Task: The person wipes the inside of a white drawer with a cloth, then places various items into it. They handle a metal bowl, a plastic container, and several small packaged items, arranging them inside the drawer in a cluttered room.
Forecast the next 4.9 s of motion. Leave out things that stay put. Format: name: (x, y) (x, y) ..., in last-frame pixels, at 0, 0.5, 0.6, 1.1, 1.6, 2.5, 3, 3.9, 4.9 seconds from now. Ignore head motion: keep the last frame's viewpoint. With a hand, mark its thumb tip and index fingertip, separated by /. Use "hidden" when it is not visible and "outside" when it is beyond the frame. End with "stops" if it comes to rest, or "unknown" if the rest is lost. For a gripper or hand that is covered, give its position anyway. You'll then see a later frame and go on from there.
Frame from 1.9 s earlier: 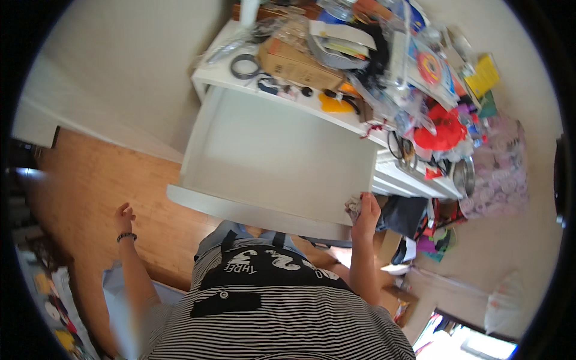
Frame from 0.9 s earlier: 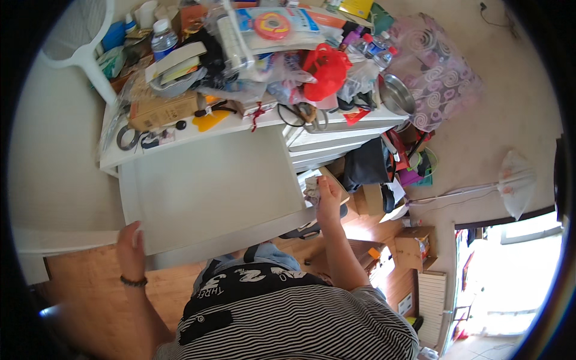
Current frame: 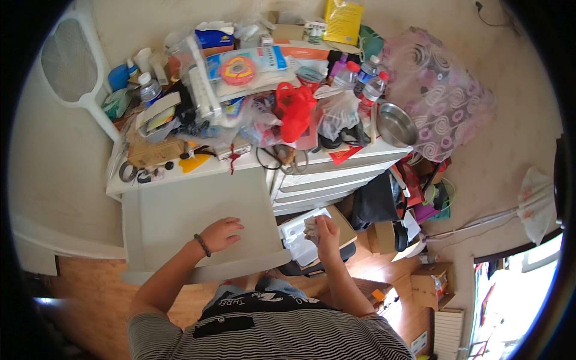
crumpled grey cloth: (311, 230) (350, 192) (363, 182) (387, 134) hidden hidden hidden hidden hidden
round pink and yellow plastic case: (237, 69) (237, 69) (237, 69) (237, 69) (237, 69) (315, 57) hidden hidden hidden
blue and white mask pack: (247, 65) (247, 65) (247, 65) (247, 65) (247, 65) (247, 65) (242, 65) (199, 128) (160, 199)
left hand: (238, 239)/(241, 229) (235, 241)/(238, 232) (232, 238)/(235, 228) (216, 241)/(218, 232) (212, 242)/(214, 233) (188, 232)/(189, 224) (192, 227)/(195, 218) (181, 170)/(187, 148) (156, 210)/(159, 210)
right hand: (320, 217)/(311, 221) (366, 178)/(354, 180) (374, 174)/(369, 170) (385, 138)/(392, 131) (395, 117)/(397, 114) (308, 65)/(326, 57) (259, 74)/(279, 49) (230, 128)/(253, 93) (182, 209)/(179, 196)

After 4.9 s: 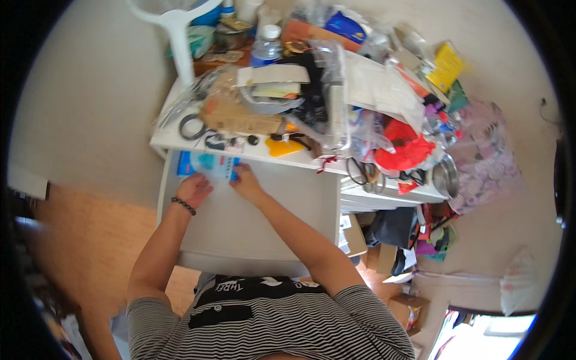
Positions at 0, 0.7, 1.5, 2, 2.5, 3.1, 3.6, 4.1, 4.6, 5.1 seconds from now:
long white tube in clear wrapper: (336, 106) (335, 90) (448, 157) hidden hidden hidden hidden hidden hidden hidden
white masks in clear square wrappers: (393, 90) (393, 90) (393, 90) (393, 90) (394, 95) (314, 125) (297, 149) (289, 150) (285, 160) (295, 163)
left hand: (200, 175)/(202, 175) (209, 147)/(238, 144) (271, 186)/(278, 181) (313, 196)/(321, 191) (322, 170)/(327, 160) (284, 119)/(303, 112) (269, 155)/(282, 145) (279, 160)/(278, 143) (268, 169)/(271, 151) (280, 170)/(282, 151)
right hand: (230, 182)/(230, 167) (332, 112)/(352, 98) (446, 176)/(457, 169) (425, 151)/(429, 141) (411, 114)/(422, 98) (340, 168)/(331, 145) (399, 94)/(402, 81) (328, 155)/(332, 123) (381, 91)/(376, 82) (367, 104)/(367, 84)

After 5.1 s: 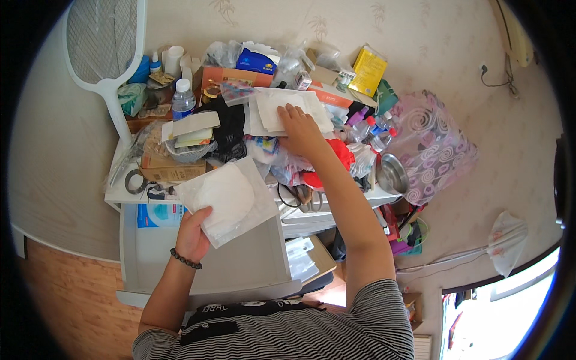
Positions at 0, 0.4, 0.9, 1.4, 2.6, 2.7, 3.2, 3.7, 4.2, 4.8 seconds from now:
white masks in clear square wrappers: (227, 200) (224, 204) (229, 204) (137, 249) (120, 253) (121, 253) (113, 257) (123, 266) stops
white packet with orange label: (286, 110) (277, 105) (312, 89) (198, 252) (202, 265) (203, 265) (186, 255) (165, 216) (167, 213) hidden
mask packet with blue and orange label: hidden hidden hidden (192, 275) (161, 248) (160, 247) (160, 247) (160, 247) (184, 258) (156, 218)
left hand: (210, 209)/(212, 191) (205, 213)/(208, 196) (212, 213)/(215, 197) (128, 259)/(127, 247) (112, 266)/(109, 257) (112, 266)/(109, 257) (105, 272)/(101, 262) (114, 280)/(110, 270) (114, 275)/(111, 264) (113, 275)/(110, 265)
right hand: (286, 130)/(283, 111) (294, 120)/(289, 110) (331, 106)/(320, 88) (232, 267)/(215, 242) (208, 262)/(205, 243) (208, 263)/(203, 245) (210, 256)/(202, 246) (165, 225)/(159, 213) (214, 265)/(214, 249) (181, 209)/(175, 198)

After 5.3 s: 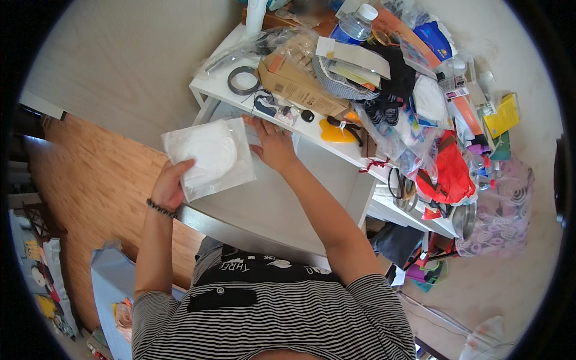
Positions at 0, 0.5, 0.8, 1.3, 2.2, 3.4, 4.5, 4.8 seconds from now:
blue and white mask pack: hidden hidden hidden (265, 137) (256, 127) (268, 132) stops
white masks in clear square wrappers: (210, 157) (254, 132) (255, 134) hidden hidden hidden hidden hidden
folded white mask: (429, 98) (429, 98) (429, 98) (429, 98) (429, 98) (421, 94) (314, 182) (323, 186)
dark blue and white packet: hidden hidden hidden hidden hidden (407, 103) (289, 185) (289, 185)
left hand: (193, 161)/(197, 148) (241, 111)/(232, 95) (250, 148)/(259, 118) (249, 125)/(251, 113) (214, 114)/(220, 99) (251, 160)/(266, 121) (247, 141)/(256, 113) (248, 140)/(259, 117)
right hand: (254, 148)/(258, 120) (277, 160)/(301, 132) (272, 149)/(293, 128) (274, 133)/(274, 132) (282, 128)/(285, 124) (421, 101)/(446, 109) (325, 183)/(332, 174) (333, 188)/(331, 178)

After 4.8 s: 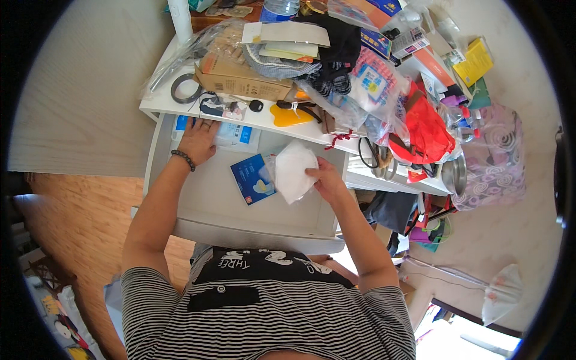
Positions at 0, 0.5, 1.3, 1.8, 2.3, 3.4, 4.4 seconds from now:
blue and white mask pack: (216, 131) (174, 128) (231, 131) stops
folded white mask: (294, 172) (230, 149) hidden hidden hidden hidden hidden
dark blue and white packet: (258, 177) (258, 177) (265, 181) (271, 183) (308, 167) stops
clear bag with pink patterned contents: (352, 13) (352, 13) (352, 13) (352, 13) (352, 13) (334, 125) (314, 172)
left hand: (211, 143)/(216, 118) (212, 129)/(209, 113) (216, 157)/(222, 126) (248, 178)/(242, 173) (281, 150)/(283, 134) (320, 124)/(324, 115) (292, 166)/(295, 158)
right hand: (305, 172)/(302, 162) (247, 144)/(248, 137) (283, 185)/(284, 166) (298, 174)/(303, 163) (346, 111)/(360, 94) (359, 145)/(363, 131) (329, 174)/(333, 164)

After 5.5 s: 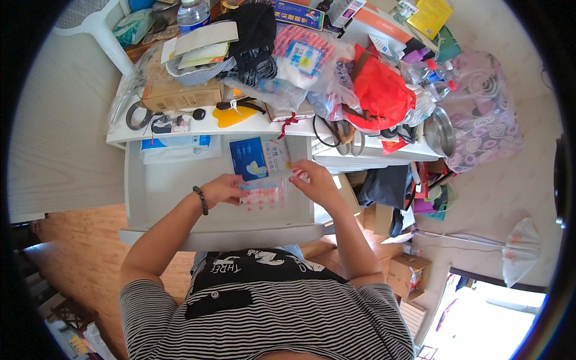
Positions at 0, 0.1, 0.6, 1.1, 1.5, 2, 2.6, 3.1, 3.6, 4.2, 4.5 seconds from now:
clear bag with pink patterned contents: (263, 193) (265, 203) (272, 208) stops
black fabric mask: (256, 26) (256, 26) (256, 26) (258, 20) (297, 25) (305, 31) stops
long white card packet of accessories: (200, 40) (200, 40) (200, 40) (212, 41) (180, 16) (248, 150) (263, 179) (262, 179) (261, 179) (259, 180) (261, 173)
left hand: (248, 194)/(250, 187) (251, 203)/(251, 194) (258, 192)/(261, 180) (202, 65)/(200, 36) (172, 29)/(174, 25) (219, 145)/(221, 143) (241, 170)/(243, 170) (240, 169)/(241, 168) (238, 164)/(240, 165) (238, 160)/(240, 163) (235, 160)/(240, 162)
right hand: (293, 178)/(293, 169) (291, 178)/(292, 169) (273, 93)/(284, 72) (271, 18)/(282, 10) (307, 19)/outside (276, 151)/(275, 147) (276, 190)/(275, 182) (275, 183)/(273, 181) (275, 183)/(271, 184) (274, 185)/(271, 184) (278, 187)/(277, 183)

